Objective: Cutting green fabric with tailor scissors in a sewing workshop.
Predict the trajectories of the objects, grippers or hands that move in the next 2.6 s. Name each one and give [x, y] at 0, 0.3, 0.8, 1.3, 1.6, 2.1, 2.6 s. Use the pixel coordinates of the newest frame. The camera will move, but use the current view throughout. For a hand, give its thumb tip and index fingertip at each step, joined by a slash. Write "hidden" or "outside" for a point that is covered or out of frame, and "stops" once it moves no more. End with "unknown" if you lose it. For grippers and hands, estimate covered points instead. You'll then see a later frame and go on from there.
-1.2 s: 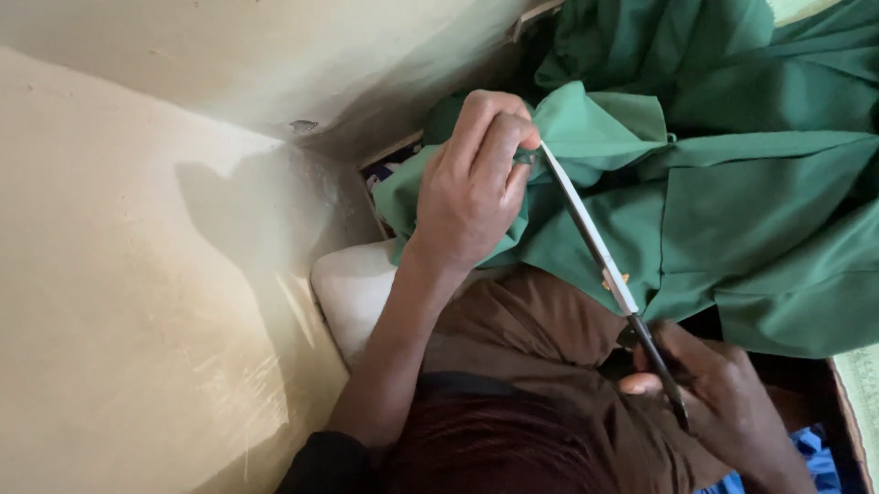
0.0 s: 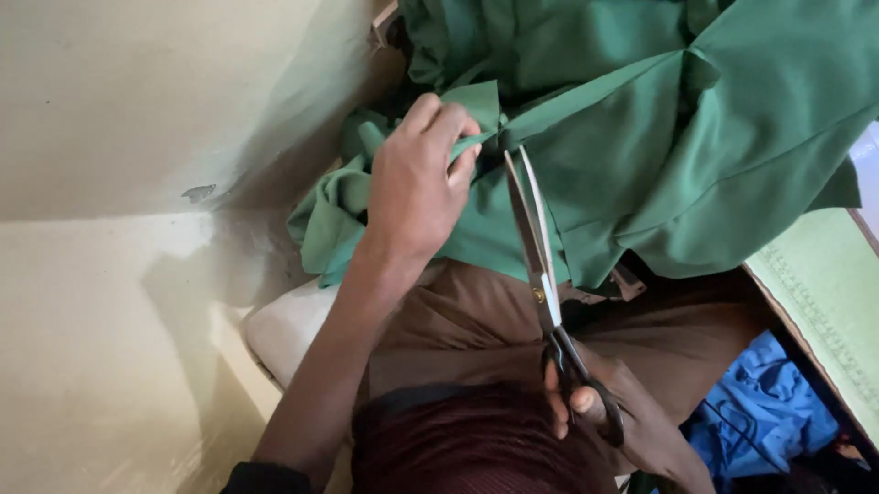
tailor scissors with black handles: [547, 296] [532, 296] [531, 302] [552, 315] [572, 306] [523, 281] [546, 276]
green fabric garment: [604, 158] [596, 160] [586, 162] [590, 164] [592, 165] [536, 176] [527, 184]
left hand: [471, 150]/[468, 139] [462, 143]/[460, 165] [462, 149]/[454, 180] [461, 146]/[457, 150] [498, 163]/[488, 147] [386, 160]/[386, 172] [375, 157]/[375, 176]
right hand: [580, 392]/[546, 397] [573, 393]/[541, 393] [555, 405]/[553, 415] [582, 414]/[572, 428] [586, 403]/[590, 425] [561, 395]/[556, 373] [585, 385]/[594, 368]

